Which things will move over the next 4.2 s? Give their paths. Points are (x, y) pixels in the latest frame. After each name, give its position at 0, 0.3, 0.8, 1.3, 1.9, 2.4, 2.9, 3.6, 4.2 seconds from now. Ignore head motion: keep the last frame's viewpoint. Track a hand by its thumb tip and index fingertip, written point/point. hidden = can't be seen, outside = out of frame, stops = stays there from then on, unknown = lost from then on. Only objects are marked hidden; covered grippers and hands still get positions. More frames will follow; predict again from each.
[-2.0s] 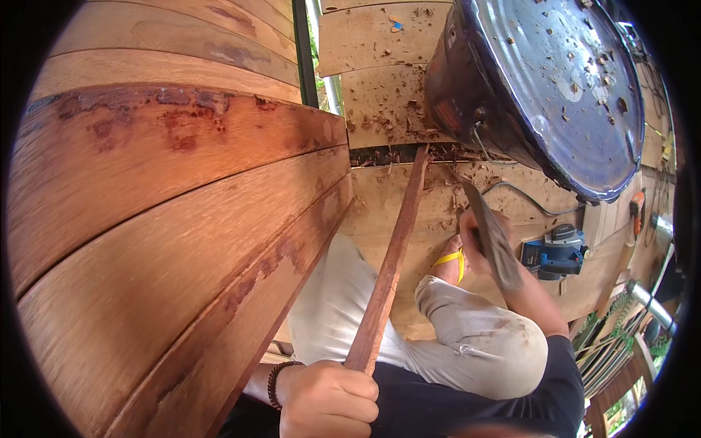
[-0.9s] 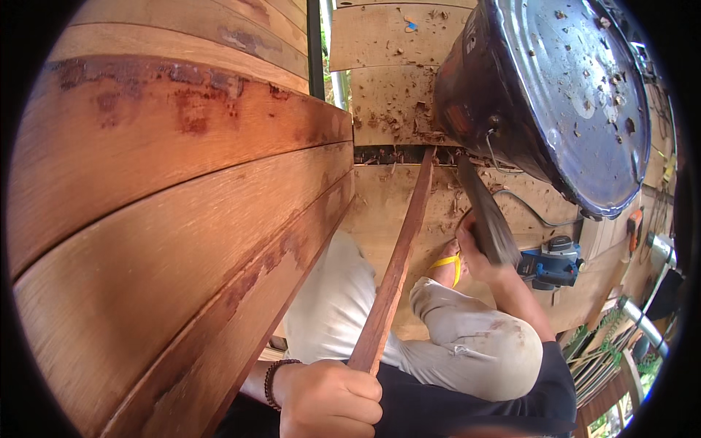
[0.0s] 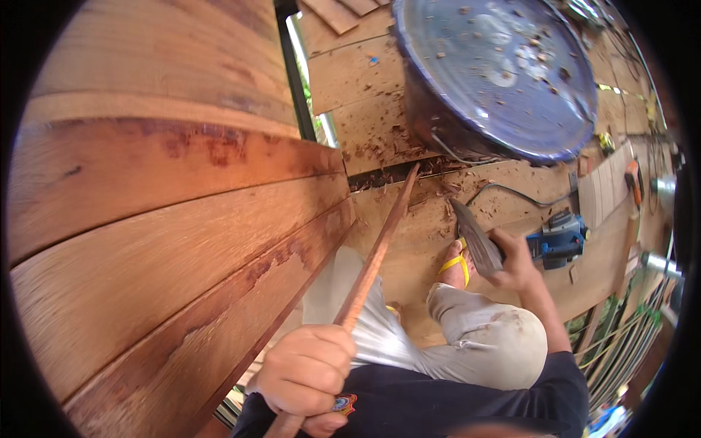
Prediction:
long thin reddish wooden strip: (366, 279) (365, 355) outside (645, 361) (566, 359) (517, 311) (504, 304) (539, 297) (539, 297)
machete with black handle: (482, 246) (545, 190) (521, 69) (540, 66) stops
blue electric planer: (559, 241) (559, 241) (559, 241) (559, 241) (559, 241) (559, 241) (559, 241) (553, 229) (563, 359)
left hand: (343, 424)/(324, 401) outside/(299, 422) outside unknown
right hand: (481, 266)/(483, 243) (560, 223)/(578, 184) (525, 116)/(534, 94) (563, 432)/(575, 433) (486, 434)/(482, 432) (498, 325)/(494, 329) (499, 308)/(497, 316) (570, 213)/(575, 217) (575, 369)/(582, 368)

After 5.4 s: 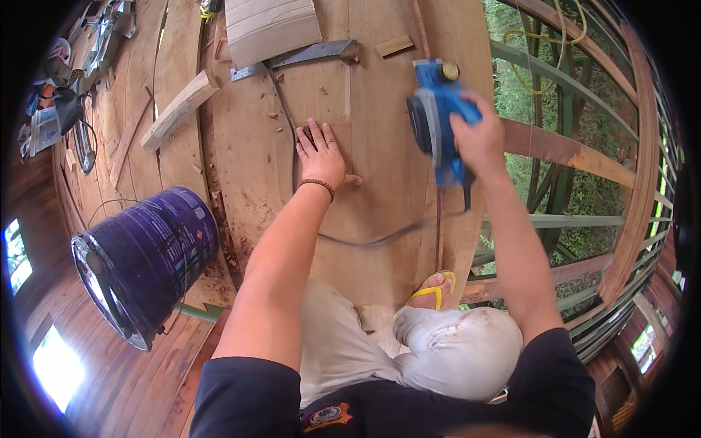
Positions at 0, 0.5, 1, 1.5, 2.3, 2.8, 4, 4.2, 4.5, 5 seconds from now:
blue electric planer: (440, 123) (455, 177) (439, 68) (457, 170) (450, 188) (434, 24) outside (451, 99) (455, 94) (437, 30)
left hand: (358, 182)/(320, 125) (354, 182)/(323, 120) (351, 183)/(323, 120) (353, 184)/(323, 120) (344, 114)/(313, 87) (341, 104)/(315, 81) (342, 106)/(317, 80) (343, 105)/(318, 79) (345, 106)/(320, 79) (343, 100)/(318, 75)
right hand: (454, 117)/(460, 100) (463, 177)/(469, 159) (447, 51)/(451, 36) (465, 171)/(473, 153) (462, 188)/(471, 173) (443, 1)/outside outside (468, 94)/(473, 80) (474, 87)/(481, 75) (449, 7)/(452, 0)

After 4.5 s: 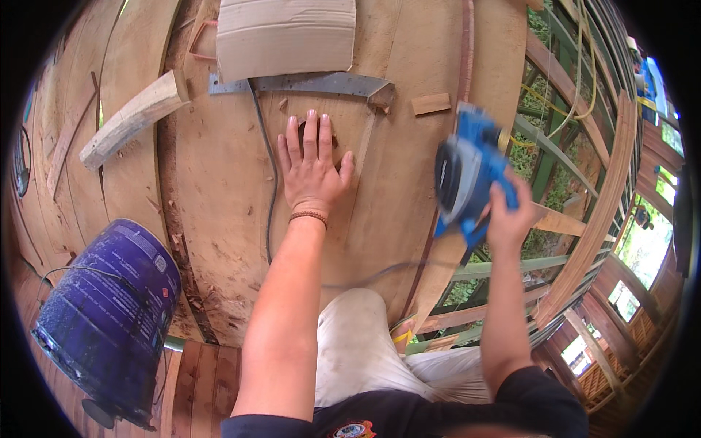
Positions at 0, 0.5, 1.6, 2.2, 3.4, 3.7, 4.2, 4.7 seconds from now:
blue electric planer: (470, 175) (480, 103) (465, 208) (482, 68) (481, 14) (482, 55) (482, 55) outside
right hand: (494, 182)/(504, 168) (508, 90)/(512, 79) (484, 219)/(493, 204) (508, 44)/(509, 37) outside (503, 27)/(504, 18) (504, 38)/(507, 31) outside

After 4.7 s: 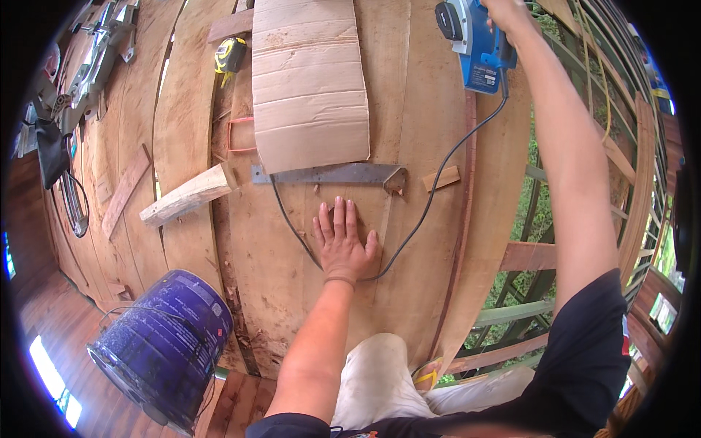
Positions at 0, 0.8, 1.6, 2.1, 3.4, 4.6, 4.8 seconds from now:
blue electric planer: (475, 35) (482, 85) (485, 130) (470, 267) (491, 372) (473, 261) (480, 186)
left hand: (371, 233)/(349, 201) (370, 232)/(348, 199) (370, 229)/(349, 197) (371, 228)/(350, 197) (526, 343)/(520, 329) (335, 234)/(293, 221) (336, 237)/(294, 223)
right hand: outside (497, 54)/(497, 45) (506, 111)/(504, 96) (483, 285)/(490, 270) (492, 381)/(502, 368) (487, 268)/(494, 253) (499, 177)/(505, 163)

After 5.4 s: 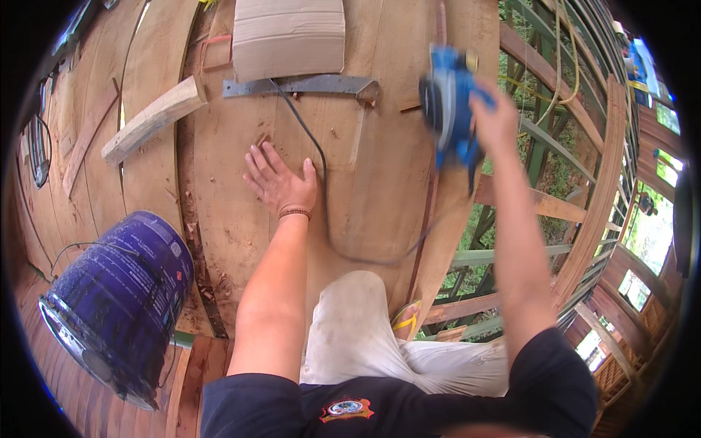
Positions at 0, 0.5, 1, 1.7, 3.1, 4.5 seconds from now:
long thin reddish wooden strip: (434, 181) (434, 181) (434, 181) (434, 181) (434, 181) (433, 210)
blue electric planer: (452, 107) (453, 180) (453, 7) (450, 152) (461, 15) (564, 325)
left hand: (306, 161)/(263, 143) (304, 164)/(262, 144) (306, 169)/(263, 148) (308, 159)/(264, 141) (306, 168)/(263, 146) (439, 215)/(415, 202)
right hand: (473, 96)/(475, 83) (469, 187)/(474, 173) outside (469, 153)/(472, 139) outside (590, 361)/(597, 339)

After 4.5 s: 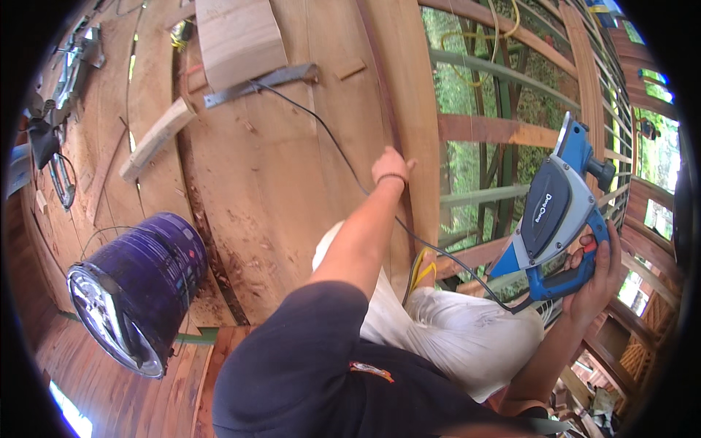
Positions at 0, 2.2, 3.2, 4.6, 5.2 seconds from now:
long thin reddish wooden strip: (399, 153) (337, 88) stops
blue electric planer: (559, 214) (388, 101) (409, 174) (409, 156) (379, 27)
left hand: (413, 162)/(390, 157) (263, 150)/(231, 150) stops
right hand: (606, 243)/(607, 220) (404, 92)/(406, 81) (424, 188)/(426, 174) (419, 180)/(428, 172) (384, 7)/(390, 1)

